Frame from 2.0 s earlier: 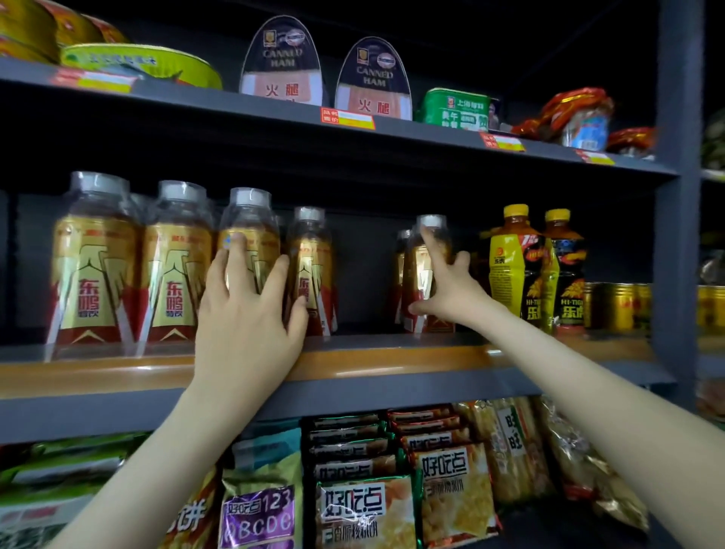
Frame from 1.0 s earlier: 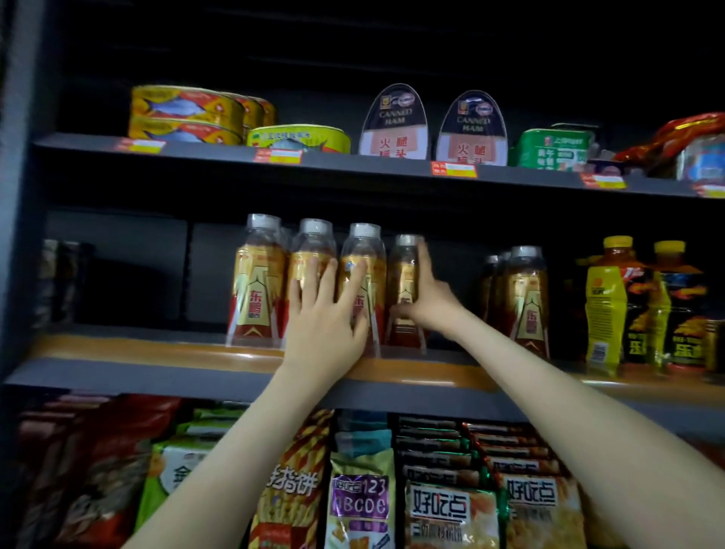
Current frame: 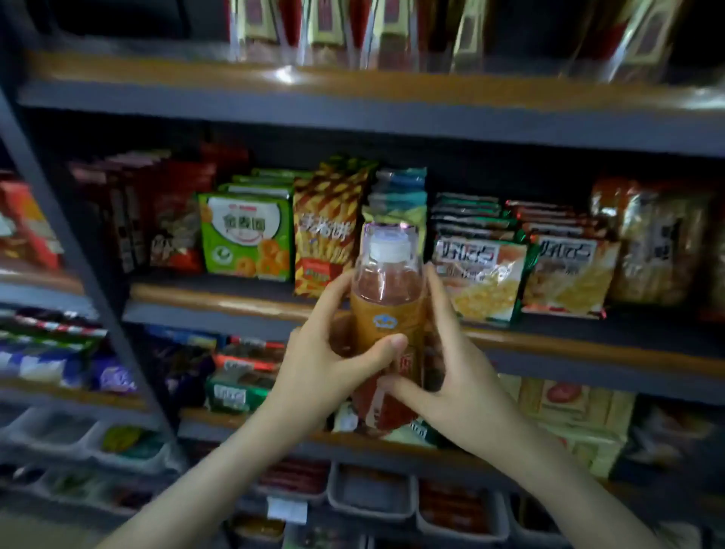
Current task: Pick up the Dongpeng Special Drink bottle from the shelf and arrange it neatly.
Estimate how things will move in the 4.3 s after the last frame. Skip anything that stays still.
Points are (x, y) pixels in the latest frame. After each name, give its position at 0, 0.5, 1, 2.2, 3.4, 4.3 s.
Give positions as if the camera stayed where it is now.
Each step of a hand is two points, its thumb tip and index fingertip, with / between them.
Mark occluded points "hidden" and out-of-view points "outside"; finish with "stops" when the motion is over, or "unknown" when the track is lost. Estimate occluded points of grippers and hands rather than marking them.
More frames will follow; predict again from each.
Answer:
gold and red Dongpeng drink bottle: (387, 326) (325, 425) (325, 457) (320, 364) outside outside
gold and red Dongpeng drink bottle: hidden hidden hidden hidden outside (471, 4)
left hand: (409, 340)/(374, 270) (304, 424)/(321, 416) (330, 450)/(313, 422) (319, 400)/(297, 309) (474, 7)/outside outside
right hand: (369, 386)/(428, 258) (319, 489)/(331, 379) (309, 498)/(339, 397) (324, 372)/(352, 283) outside (431, 25)/outside

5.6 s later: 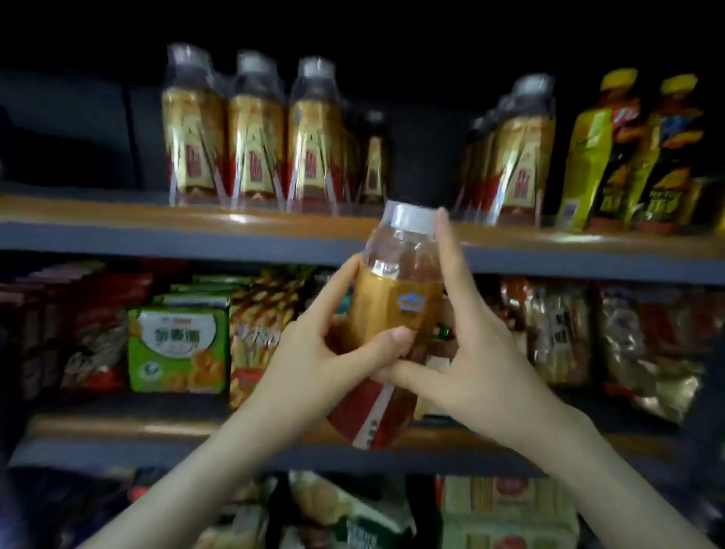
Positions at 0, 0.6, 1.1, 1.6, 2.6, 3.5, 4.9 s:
gold and red Dongpeng drink bottle: (389, 324) outside outside outside outside (387, 30) (408, 155)
left hand: (418, 341)/(379, 246) (296, 533)/(284, 474) outside outside outside/(239, 482) (304, 132)/(308, 63) (331, 154)/(330, 94)
right hand: (372, 373)/(454, 204) outside/(284, 470) unknown

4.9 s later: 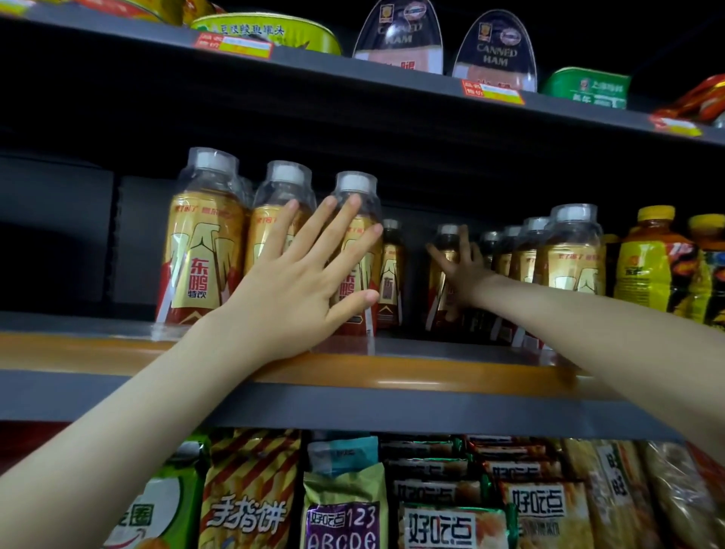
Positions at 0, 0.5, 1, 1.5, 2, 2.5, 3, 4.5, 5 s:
gold and red Dongpeng drink bottle: (390, 277) (390, 277) (395, 274) (481, 220) hidden outside hidden outside (684, 430)
left hand: (372, 284)/(371, 218) (368, 281)/(370, 215) (368, 282)/(371, 219) (388, 269)/(375, 212) (723, 541)/(574, 398) outside unknown
right hand: (455, 313)/(429, 242) (387, 273)/(394, 214) (381, 279)/(379, 216) (440, 267)/(450, 149) outside unknown

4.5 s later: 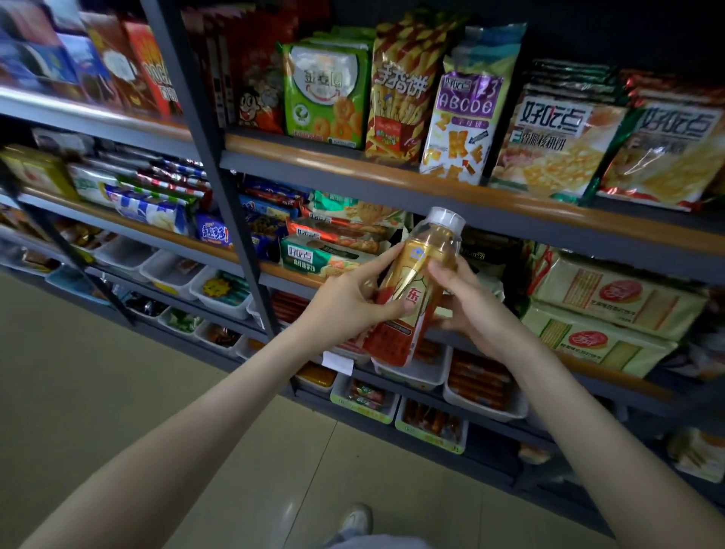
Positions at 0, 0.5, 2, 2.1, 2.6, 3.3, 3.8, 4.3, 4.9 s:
gold and red Dongpeng drink bottle: (415, 289) outside outside outside outside outside stops
gold and red Dongpeng drink bottle: outside outside outside outside outside outside outside (648, 131) (545, 350)
left hand: (417, 305)/(407, 237) outside outside outside outside outside outside (666, 174)/(638, 90) (520, 317)/(531, 323)
right hand: (421, 266)/(419, 248) outside outside outside outside outside outside (600, 202)/outside (549, 365)/(587, 287)

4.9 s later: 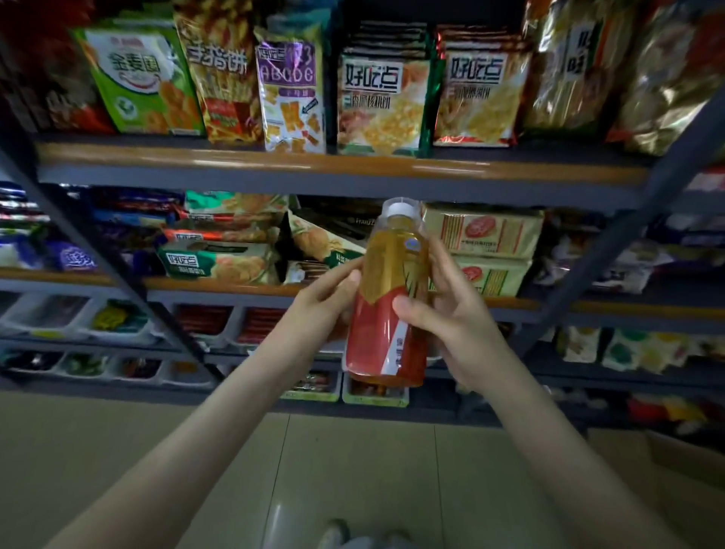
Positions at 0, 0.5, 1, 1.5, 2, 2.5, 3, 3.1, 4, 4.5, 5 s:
gold and red Dongpeng drink bottle: (392, 293) (324, 302) (327, 305) (336, 317) (355, 258) outside outside outside outside outside outside
left hand: (362, 269)/(382, 272) (343, 292)/(335, 252) (332, 266)/(351, 292) (352, 327)/(346, 263) (378, 279)/(351, 210) outside outside outside outside outside outside
right hand: (383, 306)/(415, 228) (330, 327)/(345, 240) (312, 370)/(317, 280) (373, 280)/(371, 237) (356, 249)/(372, 216) outside outside outside outside outside outside

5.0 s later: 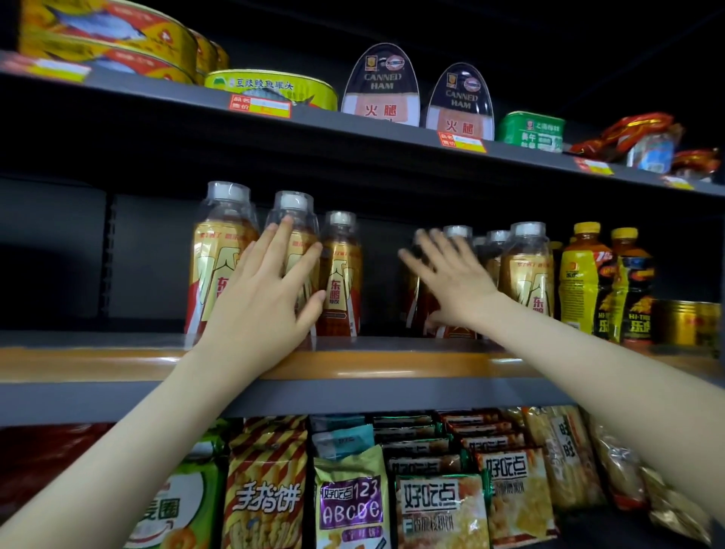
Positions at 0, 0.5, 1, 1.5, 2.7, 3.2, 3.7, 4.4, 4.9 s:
gold and red Dongpeng drink bottle: (339, 276) (339, 276) (340, 274) (387, 243) outside outside outside outside (623, 271)
left hand: (322, 286)/(311, 239) (320, 287)/(309, 244) (310, 284)/(306, 237) (383, 276)/(350, 195) outside outside outside outside (507, 405)/(491, 310)
right hand: (421, 319)/(400, 248) (426, 314)/(422, 282) (319, 283)/(356, 213) (381, 283)/(395, 196) unknown

